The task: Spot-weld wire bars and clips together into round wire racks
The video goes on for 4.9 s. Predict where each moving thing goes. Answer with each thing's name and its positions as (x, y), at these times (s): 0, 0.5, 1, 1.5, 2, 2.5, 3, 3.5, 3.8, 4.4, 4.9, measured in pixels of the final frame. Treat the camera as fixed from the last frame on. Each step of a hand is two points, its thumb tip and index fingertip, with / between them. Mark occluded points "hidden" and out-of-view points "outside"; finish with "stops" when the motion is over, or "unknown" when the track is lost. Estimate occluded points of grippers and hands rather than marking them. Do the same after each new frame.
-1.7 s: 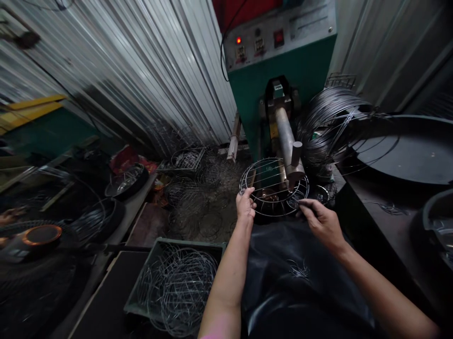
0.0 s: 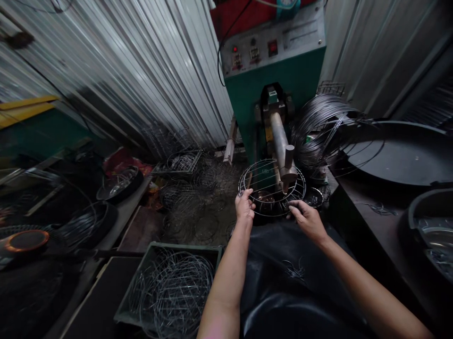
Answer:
round wire rack: (272, 187) (272, 186) (277, 189) (282, 192) (283, 196) (285, 196) (284, 199) (283, 203) (285, 206) stops
right hand: (289, 206)/(287, 205) (290, 201)/(288, 201) (302, 215)/(300, 207) (331, 236)/(326, 234) (308, 184)/(305, 187) (307, 194)/(304, 193) (305, 193)/(303, 194) (300, 207)/(297, 208) stops

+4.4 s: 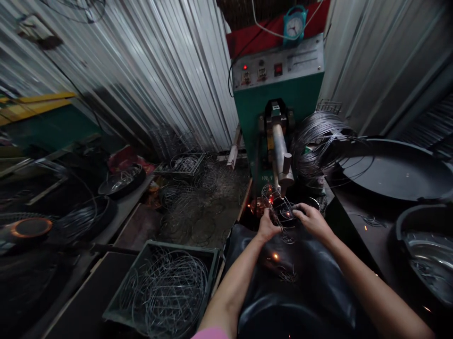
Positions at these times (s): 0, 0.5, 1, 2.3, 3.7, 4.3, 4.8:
left hand: (286, 229)/(276, 215) (284, 227)/(276, 213) (285, 223)/(276, 210) (281, 212)/(276, 209) (272, 202)/(277, 210) (277, 229)/(277, 216) (274, 226)/(277, 217)
right hand: (294, 211)/(291, 213) (293, 214)/(291, 212) (291, 212)/(290, 213) (292, 209)/(292, 213) (292, 209)/(289, 210) (297, 226)/(296, 230) (297, 224)/(297, 228)

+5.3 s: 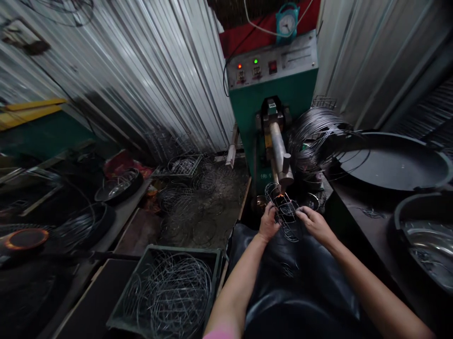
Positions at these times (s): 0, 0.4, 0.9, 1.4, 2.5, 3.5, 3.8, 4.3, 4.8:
left hand: (279, 221)/(279, 209) (281, 219)/(278, 206) (281, 218)/(277, 205) (284, 220)/(275, 204) (284, 217)/(274, 202) (280, 212)/(276, 206) (279, 213)/(275, 207) (277, 207)/(279, 210) (277, 207)/(277, 212)
right hand: (296, 212)/(296, 217) (295, 206)/(294, 210) (294, 210)/(295, 215) (298, 219)/(297, 223) (298, 219)/(296, 223) (294, 209)/(293, 212) (297, 218)/(295, 217) (291, 204)/(290, 206) (293, 205)/(293, 210)

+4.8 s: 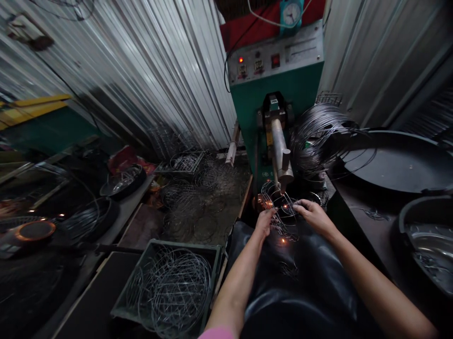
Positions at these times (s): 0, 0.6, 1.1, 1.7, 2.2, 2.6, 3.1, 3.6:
left hand: (277, 207)/(277, 211) (276, 227)/(271, 207) (279, 220)/(278, 209) (284, 222)/(280, 209) (285, 219)/(279, 206) unknown
right hand: (292, 206)/(292, 210) (297, 223)/(296, 225) (294, 213)/(294, 216) (296, 214)/(296, 217) (290, 208)/(290, 211) (290, 204)/(289, 208) (293, 206)/(290, 207) (301, 219)/(300, 222)

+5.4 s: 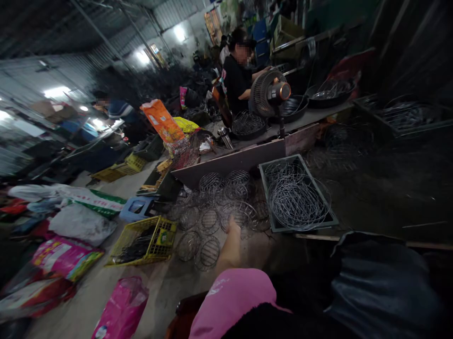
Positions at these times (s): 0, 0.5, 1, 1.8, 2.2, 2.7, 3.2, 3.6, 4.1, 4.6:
round wire rack: hidden hidden (314, 212) (301, 205) (302, 210) outside outside outside outside outside

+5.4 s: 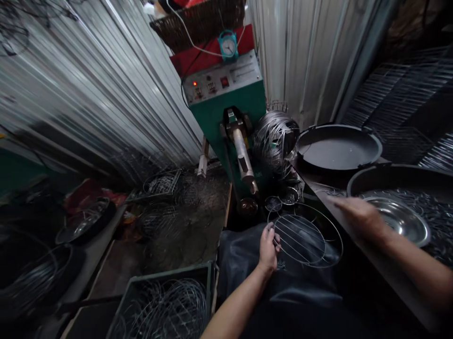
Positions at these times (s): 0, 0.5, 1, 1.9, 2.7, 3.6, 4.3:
round wire rack: (304, 236) (299, 237) (295, 238) (287, 230) (262, 225) (258, 206) (256, 201)
large wire ring: hidden hidden (298, 236) (293, 220) (262, 218) (258, 199) (256, 195)
left hand: (273, 227)/(274, 224) (270, 234)/(270, 226) (256, 229)/(271, 225) (259, 211)/(268, 215) (247, 224)/(245, 216) (254, 213)/(252, 205) (251, 207)/(248, 203)

